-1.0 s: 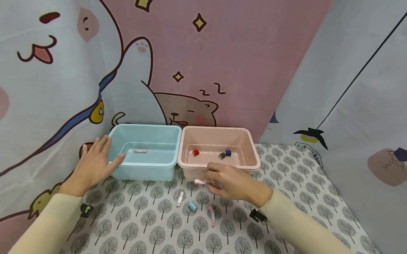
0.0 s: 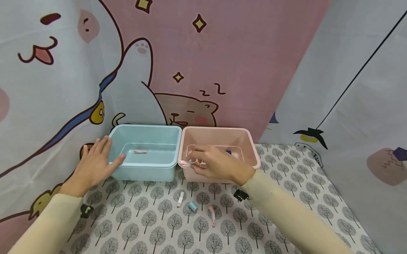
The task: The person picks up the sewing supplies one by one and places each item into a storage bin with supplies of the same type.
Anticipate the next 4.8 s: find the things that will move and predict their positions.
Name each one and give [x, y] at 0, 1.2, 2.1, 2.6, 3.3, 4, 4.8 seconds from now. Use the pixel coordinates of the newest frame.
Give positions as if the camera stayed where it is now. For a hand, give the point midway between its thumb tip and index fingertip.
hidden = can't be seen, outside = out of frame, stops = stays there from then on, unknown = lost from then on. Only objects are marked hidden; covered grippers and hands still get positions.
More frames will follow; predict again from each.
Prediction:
pink sewing clip with yellow tip: [188, 163] [173, 147] [165, 138] [162, 132] [166, 155] stops
right hand: [193, 165] [177, 148] [169, 139] [166, 133] [163, 129] [169, 136] [182, 149]

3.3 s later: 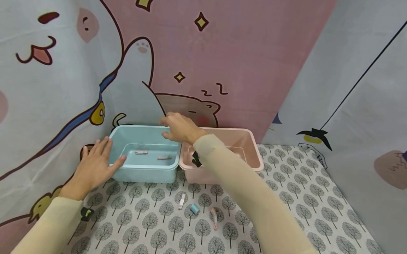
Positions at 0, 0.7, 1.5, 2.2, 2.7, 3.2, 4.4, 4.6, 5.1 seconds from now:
right hand: [164, 130] [170, 137] [183, 151] [197, 167] [208, 179] [215, 195] [218, 217] [219, 220] [217, 222]

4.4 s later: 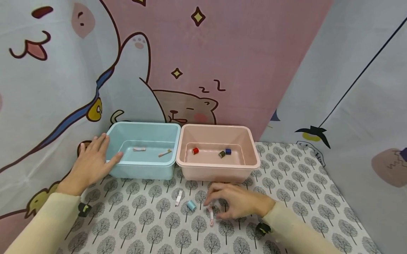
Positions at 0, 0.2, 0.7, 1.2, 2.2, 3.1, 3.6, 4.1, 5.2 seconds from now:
pale pink sewing clip: [212, 216] [212, 216] [211, 217] [209, 218] [207, 211] [196, 197] [187, 184] [177, 168] [161, 137]
right hand: [214, 214] [215, 216] [213, 219] [214, 217] [212, 212] [204, 199] [195, 186] [186, 170] [169, 138]

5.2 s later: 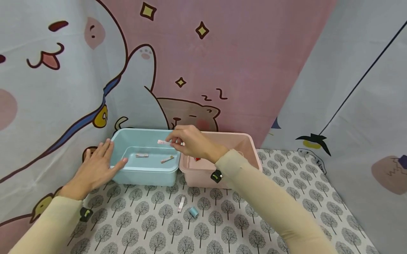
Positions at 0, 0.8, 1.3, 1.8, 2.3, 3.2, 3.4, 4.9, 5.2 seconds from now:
pale pink sewing clip: [165, 143] [159, 132] [158, 127] [165, 155] stops
right hand: [173, 144] [166, 132] [166, 127] [170, 134] [173, 141] [174, 170] [176, 174] [189, 211] [192, 216]

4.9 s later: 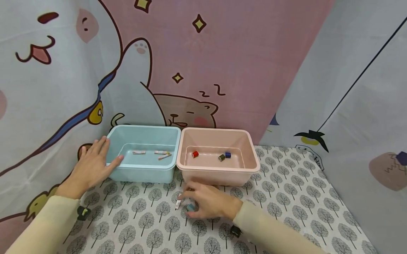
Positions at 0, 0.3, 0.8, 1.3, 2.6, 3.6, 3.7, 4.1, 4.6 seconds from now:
light blue thread spool: [191, 208] [191, 208] [191, 208] [192, 208] [192, 204] [196, 194] [196, 193] [196, 188] [199, 180]
right hand: [186, 208] [189, 214] [190, 214] [191, 214] [191, 210] [194, 199] [195, 198] [196, 193] [198, 185]

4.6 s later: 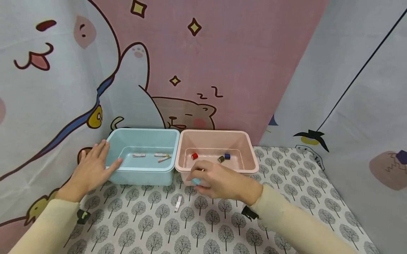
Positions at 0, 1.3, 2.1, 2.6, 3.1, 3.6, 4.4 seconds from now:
light blue thread spool: [196, 181] [202, 159] [208, 142] [207, 136] [206, 133] [206, 137] [197, 158]
right hand: [196, 186] [203, 163] [210, 145] [208, 139] [208, 136] [208, 138] [209, 141]

